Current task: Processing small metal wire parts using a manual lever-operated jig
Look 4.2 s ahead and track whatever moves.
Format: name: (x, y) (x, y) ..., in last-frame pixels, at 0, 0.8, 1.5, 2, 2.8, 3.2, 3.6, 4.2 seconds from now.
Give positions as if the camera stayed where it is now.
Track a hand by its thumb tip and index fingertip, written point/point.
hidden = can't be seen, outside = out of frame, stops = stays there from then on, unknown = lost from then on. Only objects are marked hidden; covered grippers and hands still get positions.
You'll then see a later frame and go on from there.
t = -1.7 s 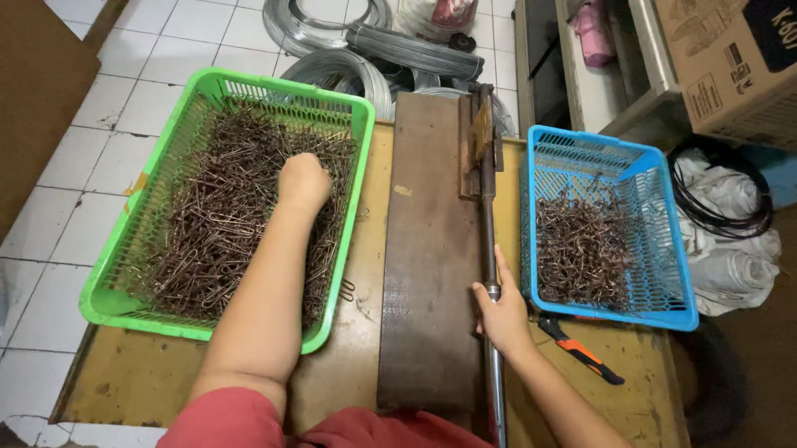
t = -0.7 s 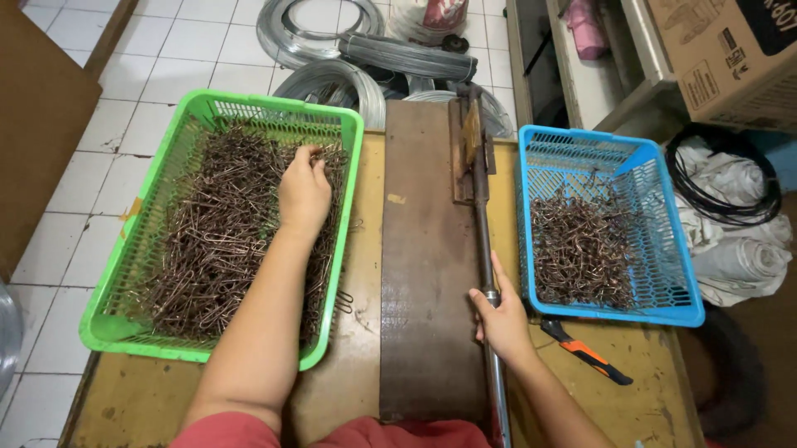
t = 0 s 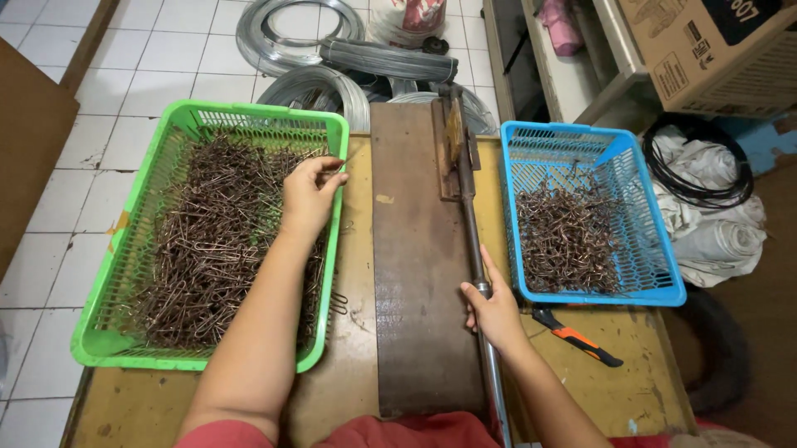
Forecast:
long metal jig lever: (481, 279) (490, 273) (505, 243) (508, 249) (507, 263) (498, 269) (493, 269) (488, 272)
small copper-colored wire clip: (334, 172) (402, 164) (438, 156) (442, 157) (454, 157) stops
left hand: (345, 175)/(339, 159) (411, 171)/(410, 157) (437, 163)/(435, 147) (439, 162)/(435, 147) (456, 163)/(452, 146) (455, 160)/(453, 144) stops
right hand: (464, 287)/(481, 248) (483, 271)/(492, 242) (493, 245)/(503, 212) (496, 249)/(507, 214) (492, 265)/(506, 229) (485, 274)/(498, 238) (481, 272)/(493, 237) (475, 274)/(488, 241)

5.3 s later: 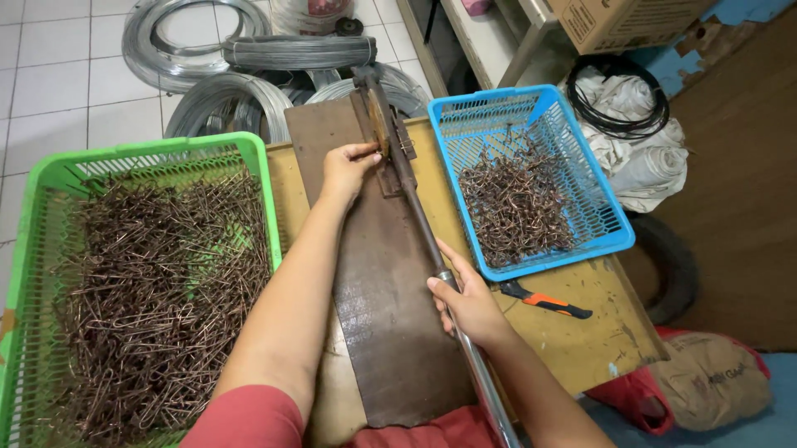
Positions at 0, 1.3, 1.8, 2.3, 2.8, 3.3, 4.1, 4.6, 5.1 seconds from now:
long metal jig lever: (445, 275) (432, 267) (436, 275) (436, 268) (437, 268) (438, 274) (442, 280) (460, 248) (459, 246)
small copper-colored wire clip: (385, 151) (385, 155) (385, 155) (385, 155) (385, 155) (385, 155) (378, 159) (381, 164) (388, 177)
left hand: (383, 156)/(376, 142) (499, 268)/(509, 221) (501, 267)/(506, 226) (499, 266)/(504, 226) (503, 266)/(504, 218) (375, 144)/(349, 127) (375, 159)/(372, 156) (375, 163)/(375, 162) (380, 175)/(378, 173)
right hand: (431, 282)/(438, 240) (425, 289)/(429, 274) (425, 294)/(432, 276) (428, 281)/(431, 271) (432, 275)/(433, 275) (427, 293)/(425, 268) (429, 292)/(435, 261) (466, 236)/(456, 210) (463, 231)/(449, 210)

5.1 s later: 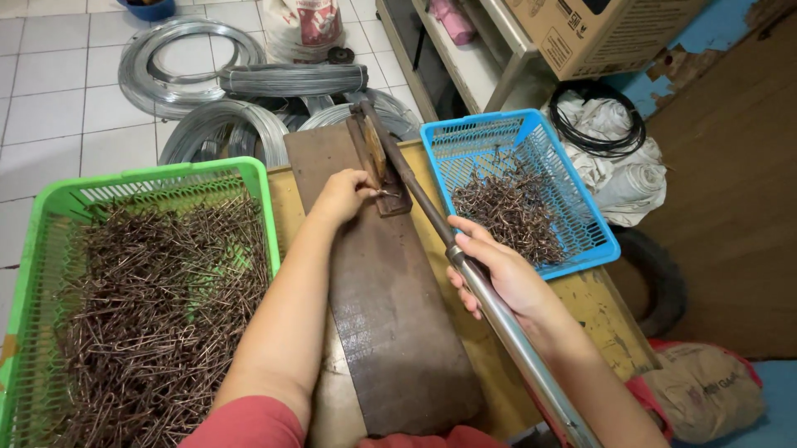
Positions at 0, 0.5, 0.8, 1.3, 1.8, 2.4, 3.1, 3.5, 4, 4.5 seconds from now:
long metal jig lever: (457, 254) (444, 285) (442, 287) (442, 290) (441, 293) (434, 274) stops
left hand: (377, 192)/(375, 190) (385, 182)/(383, 178) (388, 184)/(387, 180) (487, 233)/(493, 220) (478, 251)/(478, 227) (222, 226)/(220, 217) (184, 273)/(188, 252) (190, 271)/(192, 253) (196, 260)/(201, 255) (179, 233)/(182, 225)
right hand: (461, 239)/(446, 221) (437, 286)/(437, 265) (431, 292)/(437, 269) (428, 286)/(440, 270) (422, 295)/(427, 283) (422, 288)/(427, 275) stops

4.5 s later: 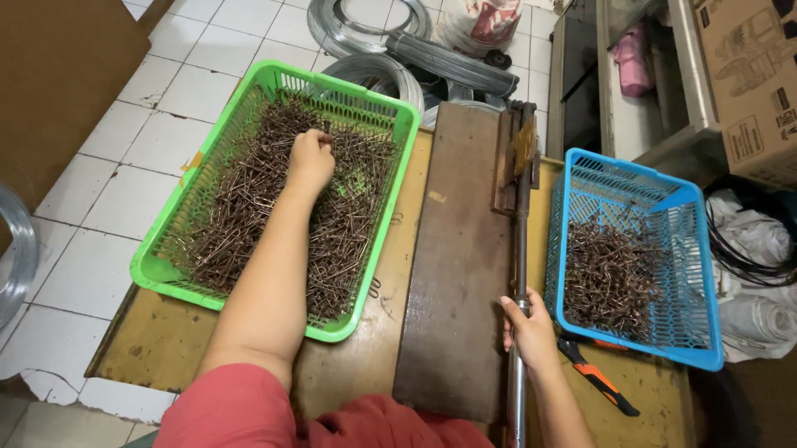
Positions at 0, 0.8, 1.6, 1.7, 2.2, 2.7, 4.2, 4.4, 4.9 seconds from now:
long metal jig lever: (521, 295) (519, 297) (575, 260) (574, 262) (566, 260) (554, 280) (525, 299) stops
small copper-colored wire clip: (325, 141) (360, 144) (488, 168) (490, 165) (504, 170) (505, 172) (515, 173) (514, 171) (526, 167)
left hand: (327, 146)/(331, 140) (352, 138)/(356, 131) (478, 169)/(480, 163) (479, 168)/(481, 161) (498, 173)/(494, 164) (496, 171)/(494, 158) (495, 171)/(494, 169) (496, 172)/(495, 169) (609, 285)/(618, 253)
right hand: (504, 299)/(512, 289) (504, 300)/(525, 278) (558, 258)/(573, 227) (556, 260)/(570, 228) (548, 265)/(563, 231) (536, 284)/(555, 247) (507, 295)/(524, 272) (506, 295)/(522, 272) (505, 293)/(515, 280)

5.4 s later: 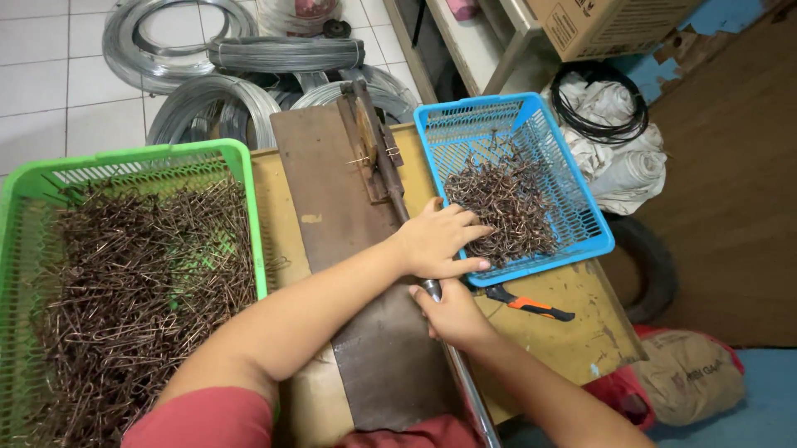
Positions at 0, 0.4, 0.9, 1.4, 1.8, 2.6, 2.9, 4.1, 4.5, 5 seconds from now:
long metal jig lever: (430, 283) (429, 281) (428, 282) (429, 281) (430, 285) (425, 282) (425, 284) (427, 285) (442, 283) (453, 255)
small copper-colored wire clip: (372, 157) (372, 157) (376, 155) (374, 154) (374, 154) (374, 154) (374, 154) (367, 155) (369, 161) (393, 203)
left hand: (487, 267)/(487, 233) (359, 163)/(346, 143) (357, 158)/(360, 153) (351, 162)/(340, 133) (485, 259)/(486, 217) (480, 266)/(484, 228) (480, 269)/(489, 230) (360, 163)/(356, 142) (358, 159)/(361, 157) (385, 195)/(386, 190)
right hand: (410, 285)/(418, 303) (412, 288)/(417, 265) (411, 288)/(417, 262) (413, 287)/(416, 262) (412, 287)/(418, 289) (413, 285)/(422, 295) (414, 289)/(424, 296) (416, 296)/(418, 251) (426, 292)/(436, 237) (435, 269)/(452, 209)

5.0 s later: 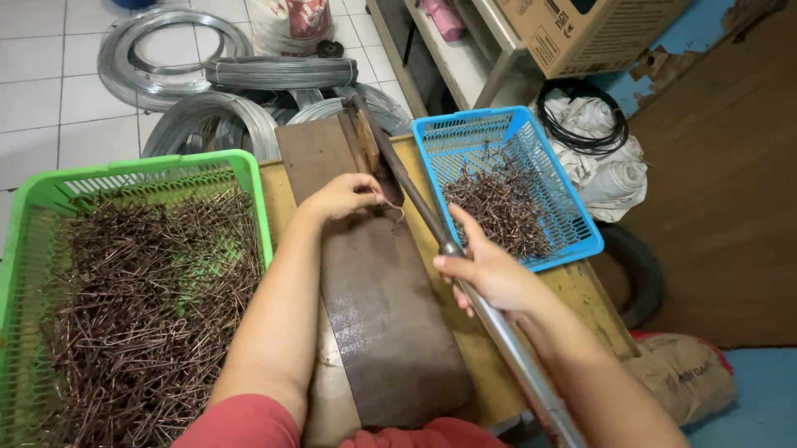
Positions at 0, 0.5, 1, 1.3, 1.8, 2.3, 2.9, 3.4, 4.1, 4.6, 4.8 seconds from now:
long metal jig lever: (452, 253) (431, 288) (429, 290) (423, 291) (421, 295) (428, 278) (433, 275) stops
small copper-colored wire clip: (392, 208) (386, 192) hidden hidden hidden hidden hidden hidden hidden hidden hidden
left hand: (384, 201)/(385, 197) (383, 174)/(375, 173) (408, 235)/(406, 231) (461, 229)/(460, 213) (456, 251)/(461, 241) (334, 194)/(321, 177) (258, 264)/(232, 251) (249, 282)/(240, 274) (220, 242)/(219, 212) (188, 219)/(200, 223) (167, 215)/(188, 226)
right hand: (437, 265)/(450, 210) (416, 294)/(425, 259) (413, 296)/(417, 268) (407, 297)/(416, 272) (406, 300)/(414, 285) (417, 294)/(425, 270) (421, 290)/(428, 267) (420, 289)/(427, 269) stops

